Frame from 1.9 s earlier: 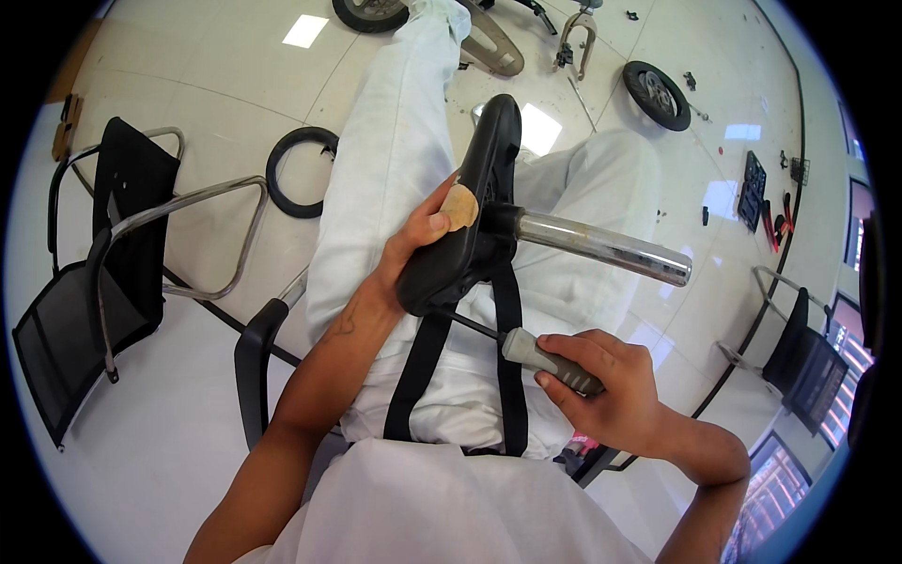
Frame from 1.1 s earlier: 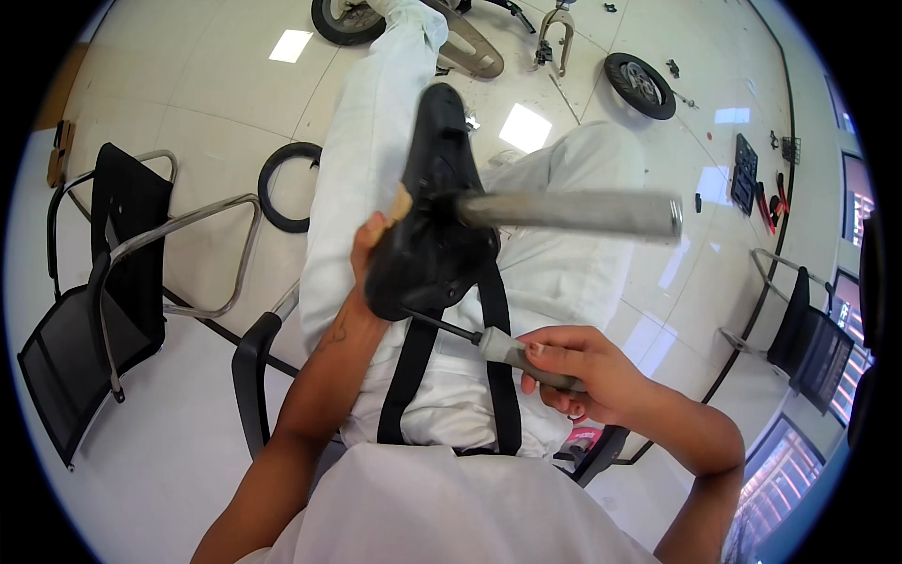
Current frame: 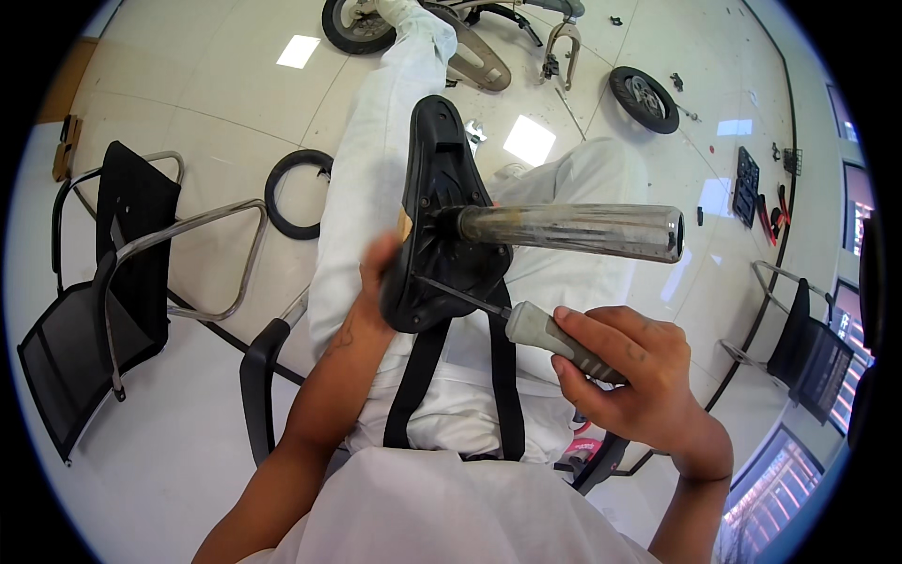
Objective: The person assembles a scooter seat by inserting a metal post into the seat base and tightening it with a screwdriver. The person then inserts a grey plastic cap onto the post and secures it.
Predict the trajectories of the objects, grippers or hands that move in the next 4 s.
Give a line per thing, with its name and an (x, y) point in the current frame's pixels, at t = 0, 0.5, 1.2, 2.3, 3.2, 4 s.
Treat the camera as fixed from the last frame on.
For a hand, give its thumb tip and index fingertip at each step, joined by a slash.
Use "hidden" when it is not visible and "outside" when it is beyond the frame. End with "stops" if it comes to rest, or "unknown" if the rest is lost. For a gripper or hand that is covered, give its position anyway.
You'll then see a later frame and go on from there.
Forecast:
black scooter seat with metal post: (448, 221) (458, 225) (459, 232) (436, 214) (428, 209) (428, 211)
grey-handled screwdriver: (541, 331) (566, 321) (572, 340) (578, 271) (590, 248) (588, 241)
left hand: (359, 231)/(472, 200) (436, 260)/(452, 171) (440, 275)/(451, 172) (387, 231)/(456, 192) (377, 215)/(448, 189) (379, 215)/(458, 190)
right hand: (562, 360)/(560, 314) (620, 347)/(591, 323) (598, 369)/(592, 329) (595, 332)/(654, 225) (630, 293)/(644, 160) (589, 304)/(661, 137)

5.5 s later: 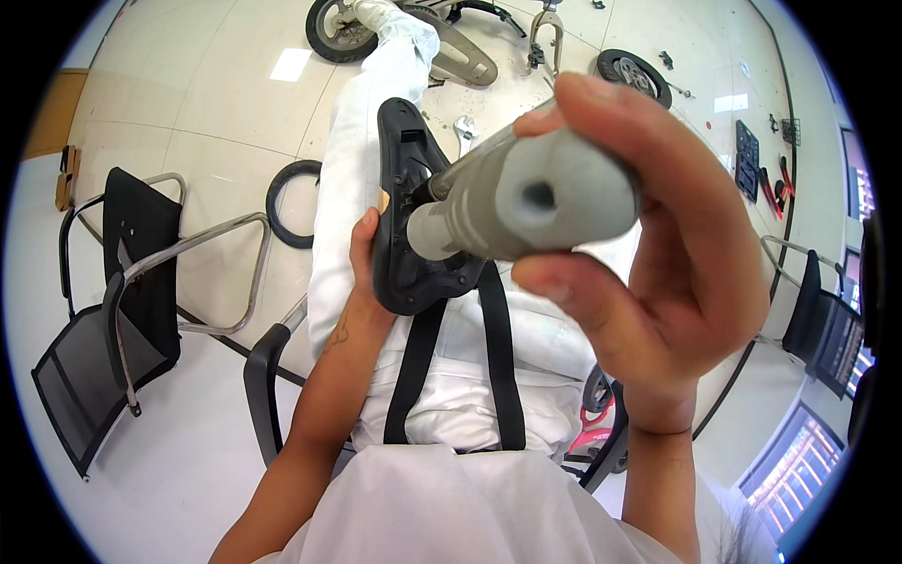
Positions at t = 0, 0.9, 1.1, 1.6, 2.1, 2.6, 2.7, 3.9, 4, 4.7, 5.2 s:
black scooter seat with metal post: (407, 202) (416, 201) (413, 200) (398, 205) (422, 205) (436, 213) (440, 218) (431, 219) (429, 219) (436, 229) (452, 245)
grey-handled screwdriver: (507, 202) (532, 214) (521, 203) (495, 183) (524, 195) (585, 163) (590, 171) (541, 212) (535, 221) (526, 226) (557, 188)
left hand: (366, 206)/(438, 187) (368, 204)/(445, 187) (367, 203)/(439, 185) (344, 204)/(412, 173) (352, 211)/(434, 184) (393, 232)/(456, 187) (395, 236)/(459, 186) (387, 234)/(458, 198) (386, 232)/(456, 201) (385, 219)/(459, 199) (404, 220)/(496, 211)
right hand: (504, 291)/(580, 93) (505, 286)/(605, 129) (509, 267)/(593, 126) (540, 233)/(561, 103) (570, 236)/(580, 75) (704, 193)/(676, 72) (716, 203)/(676, 62) (630, 352)/(613, 131) (600, 383)/(604, 146) (620, 363)/(567, 180) (648, 226)/(605, 112)

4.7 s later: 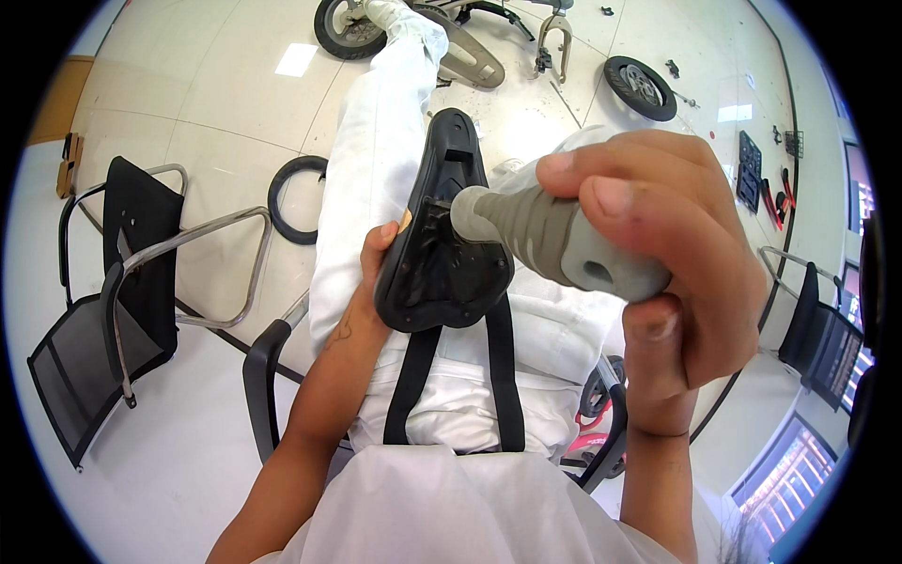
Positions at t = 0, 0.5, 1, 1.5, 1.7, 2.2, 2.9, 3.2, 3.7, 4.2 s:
black scooter seat with metal post: (440, 230) (456, 247) (452, 250) (444, 240) (401, 130) (529, 177) (437, 77) (429, 72) (419, 89) (430, 70)
grey-handled screwdriver: (543, 233) (569, 196) (553, 201) (580, 135) (547, 159) (777, 163) (587, 235) (592, 232) (626, 242) (589, 267)
left hand: (389, 219)/(463, 201) (410, 220)/(500, 214) (410, 223)/(498, 216) (392, 231)/(454, 205) (392, 229)/(443, 189) (545, 208)/(512, 159) (431, 39)/(431, 55) (429, 33)/(416, 53) (392, 50)/(421, 58) (427, 38)/(430, 47)
right hand: (631, 367)/(582, 189) (658, 237)/(618, 122) (600, 237)/(613, 125) (553, 152)/(593, 83) (530, 181)/(573, 89) (783, 176)/(783, 143) (586, 233)/(594, 237) (586, 227)/(590, 232) (617, 235)/(619, 238) (585, 258)/(587, 258)

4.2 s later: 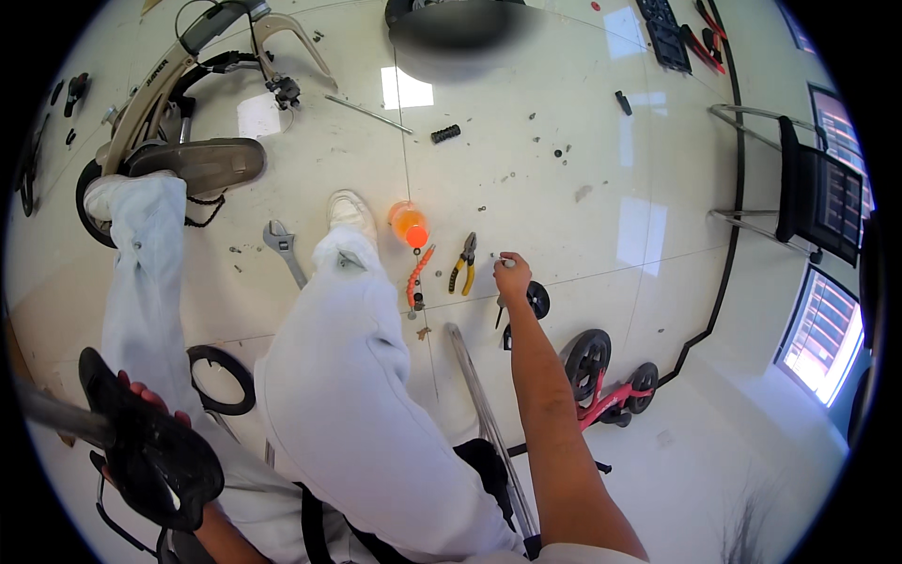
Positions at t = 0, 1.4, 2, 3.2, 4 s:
black scooter seat with metal post: (141, 444) (194, 523) (236, 553) outside outside
grey-handled screwdriver: (506, 268) (575, 410) outside outside outside
left hand: (114, 467)/(118, 373) (155, 547)/(149, 473) (201, 555)/(209, 528) outside unknown
right hand: (496, 261)/(499, 257) (501, 413)/(514, 389) outside outside outside

